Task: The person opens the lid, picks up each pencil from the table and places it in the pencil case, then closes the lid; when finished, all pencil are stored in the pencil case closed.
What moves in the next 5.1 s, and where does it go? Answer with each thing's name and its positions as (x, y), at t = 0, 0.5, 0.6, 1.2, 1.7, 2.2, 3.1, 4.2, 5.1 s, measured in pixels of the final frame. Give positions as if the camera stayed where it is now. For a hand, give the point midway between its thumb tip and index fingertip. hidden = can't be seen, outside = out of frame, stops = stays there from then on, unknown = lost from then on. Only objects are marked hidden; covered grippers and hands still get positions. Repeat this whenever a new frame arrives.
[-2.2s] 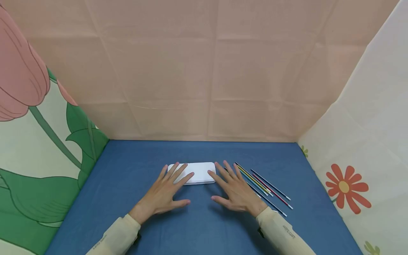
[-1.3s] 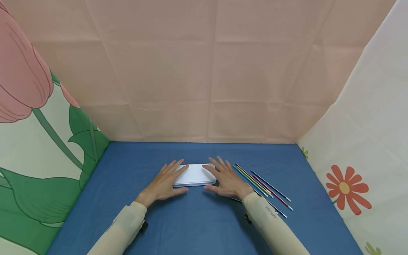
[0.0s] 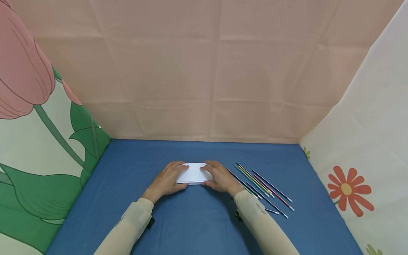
left hand: (186, 175) (186, 175) (185, 175) (179, 176) (178, 174) (178, 170) (176, 169) (176, 176) (175, 174)
right hand: (198, 176) (198, 176) (198, 176) (200, 174) (206, 169) (210, 160) (209, 163) (205, 174) (207, 176)

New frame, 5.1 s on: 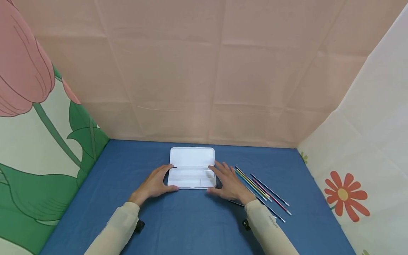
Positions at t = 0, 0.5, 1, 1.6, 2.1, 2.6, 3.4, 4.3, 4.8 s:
dark navy striped pencil: (244, 206) (244, 206) (244, 206) (244, 206) (251, 207) (252, 210) (249, 201) (222, 180) (208, 176)
right hand: (205, 178) (215, 183) (231, 194) (245, 206) (249, 210) (252, 212) (248, 202) (222, 182) (207, 177)

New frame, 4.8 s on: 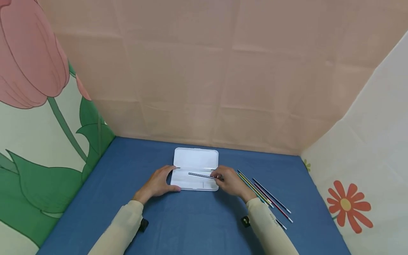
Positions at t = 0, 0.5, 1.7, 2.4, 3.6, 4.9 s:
dark navy striped pencil: (211, 177) (201, 177) (194, 179) stops
right hand: (210, 179) (200, 177) (193, 177) (194, 178) (227, 190) (236, 199)

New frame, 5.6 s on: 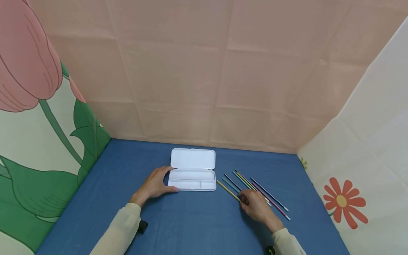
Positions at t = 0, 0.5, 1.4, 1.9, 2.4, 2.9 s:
yellow pencil: (236, 197) (239, 194) (231, 187) (221, 182) (210, 178) (200, 177)
right hand: (237, 200) (241, 197) (234, 191) (225, 185) (214, 181) (204, 177)

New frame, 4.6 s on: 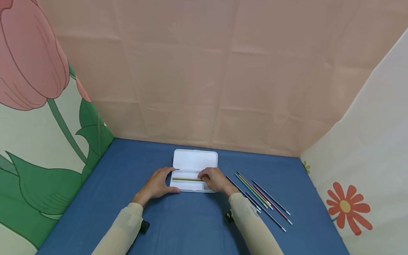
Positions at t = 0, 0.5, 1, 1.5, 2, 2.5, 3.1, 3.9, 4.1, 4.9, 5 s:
right hand: (198, 178) (197, 179) (199, 178) (207, 181) (217, 184) (233, 193) (241, 201) (240, 204) (241, 205) (244, 205) (245, 204)

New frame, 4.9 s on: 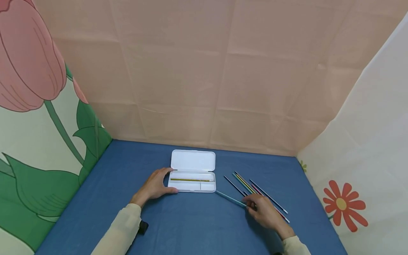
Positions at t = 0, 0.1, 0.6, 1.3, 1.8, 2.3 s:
light blue pencil: (238, 202) (239, 200) (239, 194) (222, 183) (211, 179) (200, 177)
right hand: (242, 204) (243, 204) (242, 199) (227, 186) (216, 182) (205, 178)

